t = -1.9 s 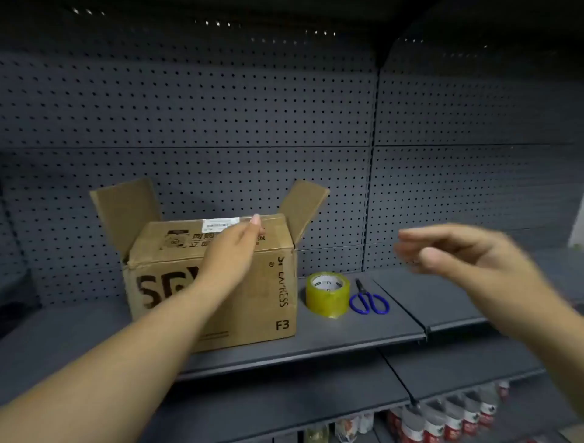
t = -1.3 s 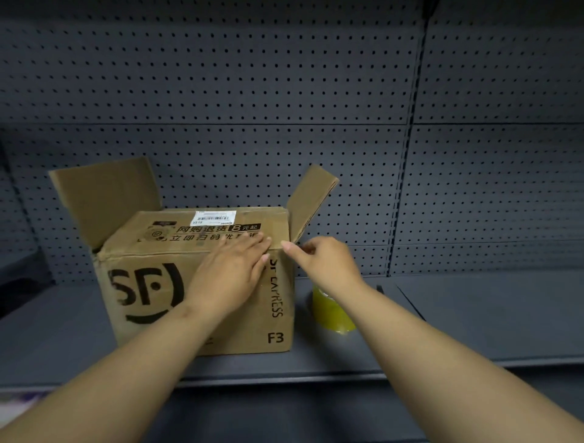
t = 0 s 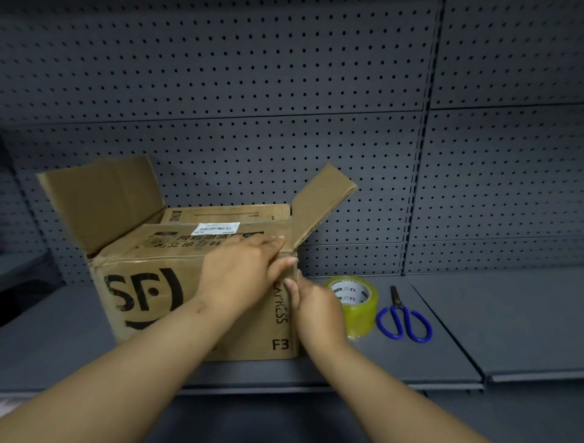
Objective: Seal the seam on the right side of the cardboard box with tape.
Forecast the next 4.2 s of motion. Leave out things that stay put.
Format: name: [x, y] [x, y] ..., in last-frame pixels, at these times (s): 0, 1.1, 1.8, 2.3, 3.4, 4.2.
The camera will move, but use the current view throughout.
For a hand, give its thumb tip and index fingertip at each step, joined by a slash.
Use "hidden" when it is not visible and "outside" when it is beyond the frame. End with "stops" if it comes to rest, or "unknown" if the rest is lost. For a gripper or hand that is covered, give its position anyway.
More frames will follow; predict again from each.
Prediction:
yellow packing tape roll: [352, 305] [352, 305] [345, 306] [321, 348] outside [338, 334]
left hand: [295, 256]/[284, 232] [303, 253]/[282, 241] [283, 254]/[276, 223] [313, 318]/[310, 277] [272, 337]/[249, 351] [280, 204]/[288, 221]
right hand: [288, 272]/[293, 263] [283, 315]/[299, 324] [354, 304]/[353, 298] [337, 312]/[326, 321] outside/[269, 380] [351, 361]/[330, 332]

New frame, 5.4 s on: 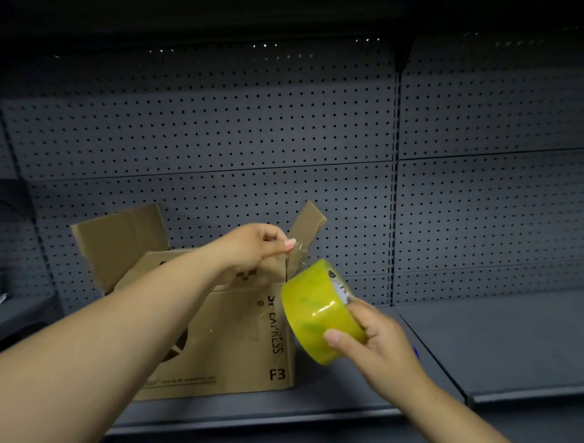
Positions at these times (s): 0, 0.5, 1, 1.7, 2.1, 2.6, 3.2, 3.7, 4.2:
yellow packing tape roll: [321, 311] [304, 320] [292, 333] [291, 361] [295, 357] [297, 353] [297, 359] [292, 358] [291, 365]
left hand: [297, 239]/[291, 255] [308, 247]/[292, 251] [304, 253]/[310, 244] [298, 280]/[290, 270] [279, 279]/[295, 276] [271, 291]/[286, 288] [282, 284]/[281, 283] [280, 297]/[280, 296] [276, 297]/[279, 302]
right hand: [323, 332]/[317, 326] [282, 370]/[300, 354] [281, 375]/[301, 314] [294, 359]/[284, 353] [295, 340]/[288, 350] [305, 338]/[291, 345] [311, 335]/[293, 340] [310, 333]/[288, 341] [309, 332]/[294, 347]

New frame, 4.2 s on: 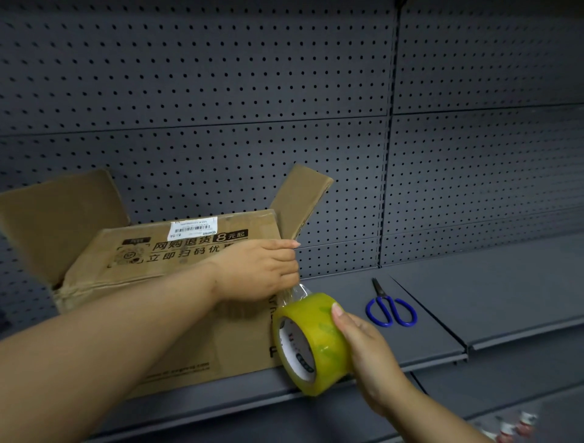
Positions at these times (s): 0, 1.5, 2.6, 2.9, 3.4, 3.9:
yellow packing tape roll: [312, 343] [326, 338] [319, 346] [322, 363] [320, 358] [315, 358]
left hand: [283, 270]/[284, 276] [308, 266]/[273, 285] [306, 238]/[299, 250] [310, 237]/[307, 217] [284, 250]/[297, 248] [282, 259]/[283, 256]
right hand: [330, 306]/[311, 323] [351, 318]/[332, 330] [359, 307]/[324, 332] [344, 301]/[324, 340] [333, 299]/[327, 324] [326, 301]/[330, 333]

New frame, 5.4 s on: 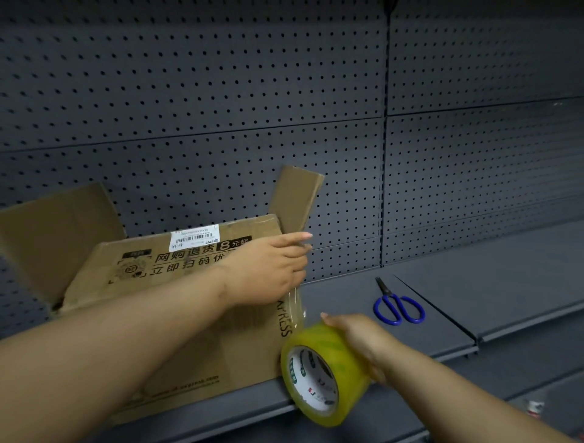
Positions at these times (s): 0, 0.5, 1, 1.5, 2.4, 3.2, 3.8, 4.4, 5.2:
left hand: [289, 277]/[288, 270] [289, 291]/[306, 280] [295, 289]/[307, 279] [298, 310]/[282, 302] [290, 300]/[306, 297] [297, 310]/[299, 306] [299, 295]/[320, 276] [279, 261]/[282, 251] [300, 280]/[299, 246]

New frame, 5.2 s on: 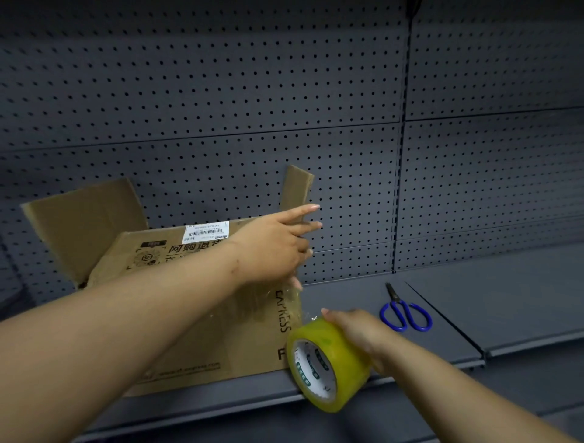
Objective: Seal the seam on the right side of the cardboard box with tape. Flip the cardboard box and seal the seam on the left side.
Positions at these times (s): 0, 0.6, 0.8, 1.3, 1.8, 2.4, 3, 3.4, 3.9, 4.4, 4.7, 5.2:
yellow packing tape roll: [328, 364] [328, 365] [328, 366] [335, 367] [330, 370] [333, 370] [333, 370] [329, 368] [345, 382] [344, 386] [366, 375] [376, 330]
blue-handled scissors: [403, 311] [403, 311] [403, 311] [403, 311] [393, 307] [388, 302] [353, 297] [351, 301] [337, 305] [380, 310] [393, 312] [397, 318]
left hand: [303, 278]/[305, 246] [305, 268]/[302, 233] [288, 300]/[286, 292] [316, 322]/[324, 333] [308, 324]/[311, 329] [309, 329]/[313, 331] [305, 329]/[309, 331] [304, 327]/[307, 330] [329, 335]/[328, 335] [329, 333]/[332, 335] [352, 321]/[358, 322] [398, 314]/[383, 288]
right hand: [321, 306]/[326, 326] [317, 306]/[322, 323] [317, 308]/[320, 328] [320, 308]/[316, 339] [400, 312]/[408, 309] [363, 314]/[386, 318] [335, 315]/[360, 310] [327, 314]/[355, 318] [311, 315]/[343, 323] [362, 327]/[383, 334] [387, 320]/[412, 319] [359, 277]/[351, 281]

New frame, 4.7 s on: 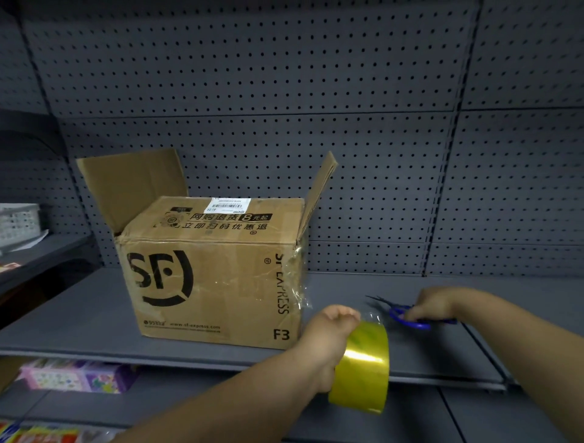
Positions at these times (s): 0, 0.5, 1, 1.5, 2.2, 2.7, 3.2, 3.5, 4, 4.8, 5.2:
yellow packing tape roll: [360, 366] [385, 322] [378, 303] [384, 302] [382, 278] [344, 291] [322, 284] stops
left hand: [356, 312]/[362, 314] [407, 314]/[396, 285] [389, 317]/[373, 275] [395, 308]/[380, 285] [390, 291]/[375, 270] [282, 235]/[283, 228] [311, 258]/[303, 209] [310, 248]/[306, 208] [309, 245]/[305, 206] [303, 236]/[305, 216] [306, 244]/[304, 217]
right hand: [399, 320]/[427, 325] [372, 269]/[364, 272] [388, 282]/[385, 284] [401, 295]/[396, 293] [379, 260]/[380, 264] [335, 297]/[337, 287] [320, 287]/[325, 277] [294, 298]/[305, 286] [291, 295]/[298, 287] [288, 257]/[298, 259] [297, 250]/[302, 261]

